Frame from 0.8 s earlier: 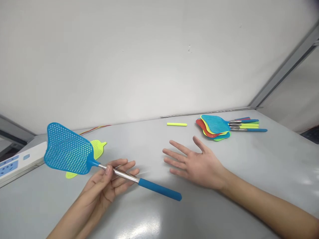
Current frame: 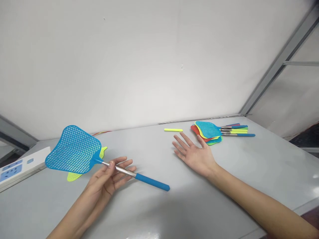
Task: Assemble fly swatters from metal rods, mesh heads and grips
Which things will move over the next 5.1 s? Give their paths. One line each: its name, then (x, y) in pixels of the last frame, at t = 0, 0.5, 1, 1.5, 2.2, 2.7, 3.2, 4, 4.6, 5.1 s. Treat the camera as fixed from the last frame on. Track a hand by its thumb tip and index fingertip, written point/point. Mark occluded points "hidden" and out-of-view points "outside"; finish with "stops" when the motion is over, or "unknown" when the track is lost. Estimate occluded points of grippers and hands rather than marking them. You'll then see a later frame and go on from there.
blue fly swatter: (111, 166) (110, 165) (117, 168) (128, 181) (129, 180) (129, 180) (129, 180) (138, 184) (131, 189) (119, 188)
left hand: (118, 161)/(126, 159) (117, 161)/(126, 159) (123, 164)/(131, 165) (139, 176)/(130, 192) unknown
right hand: (196, 135)/(181, 133) (197, 133)/(180, 131) (195, 134)/(178, 132) (189, 139)/(174, 138) (184, 144)/(173, 143) (185, 144)/(173, 143) (181, 148)/(169, 148) (180, 149)/(169, 150) (176, 134)/(161, 137) (140, 111)/(124, 111)

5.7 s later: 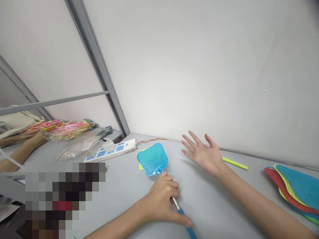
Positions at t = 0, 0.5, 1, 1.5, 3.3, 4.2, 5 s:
blue fly swatter: (168, 188) (170, 188) (181, 165) (188, 149) (191, 170) (185, 158) (189, 157)
left hand: (191, 231)/(169, 206) (195, 232)/(171, 207) (214, 199)/(185, 182) (223, 172)/(196, 164) (219, 192)/(202, 182) (214, 174)/(195, 170) (203, 164)/(192, 163)
right hand: (204, 135)/(191, 131) (213, 138)/(200, 133) (227, 137)/(213, 131) (223, 139)/(208, 134) (203, 175)/(214, 190) (212, 171)/(215, 188) (217, 165)/(219, 182)

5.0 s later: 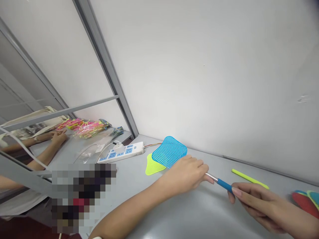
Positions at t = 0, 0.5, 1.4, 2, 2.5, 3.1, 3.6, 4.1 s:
blue fly swatter: (198, 170) (197, 175) (200, 160) (199, 161) (199, 164) (203, 167) (197, 163) (191, 164)
left hand: (214, 181)/(201, 177) (215, 184)/(205, 184) (208, 159)/(207, 162) (173, 132)/(175, 136) (175, 141)/(175, 138) (176, 142)/(176, 142) (169, 137)/(170, 138) (163, 133)/(165, 125)
right hand: (232, 186)/(232, 204) (228, 188)/(235, 208) (229, 178)/(229, 193) (229, 179)/(224, 191) (231, 182)/(228, 198) (234, 183)/(232, 200) (233, 179)/(227, 193) (231, 187)/(229, 201)

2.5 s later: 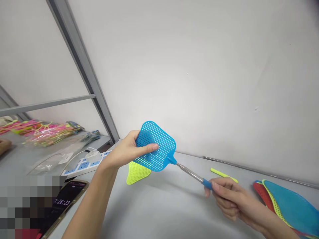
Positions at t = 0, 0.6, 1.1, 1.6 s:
blue fly swatter: (183, 168) (187, 171) (181, 167) (176, 169)
left hand: (160, 147)/(160, 144) (161, 148)/(161, 147) (153, 143)/(155, 144) (147, 139)/(149, 130)

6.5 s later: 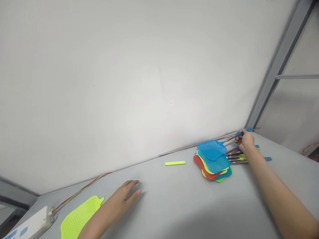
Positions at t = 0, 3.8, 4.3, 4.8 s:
long metal rod: (212, 141) (209, 186) (183, 151) (194, 163)
left hand: (138, 189)/(140, 183) (159, 237)/outside (154, 234)/outside (146, 221)/(150, 237)

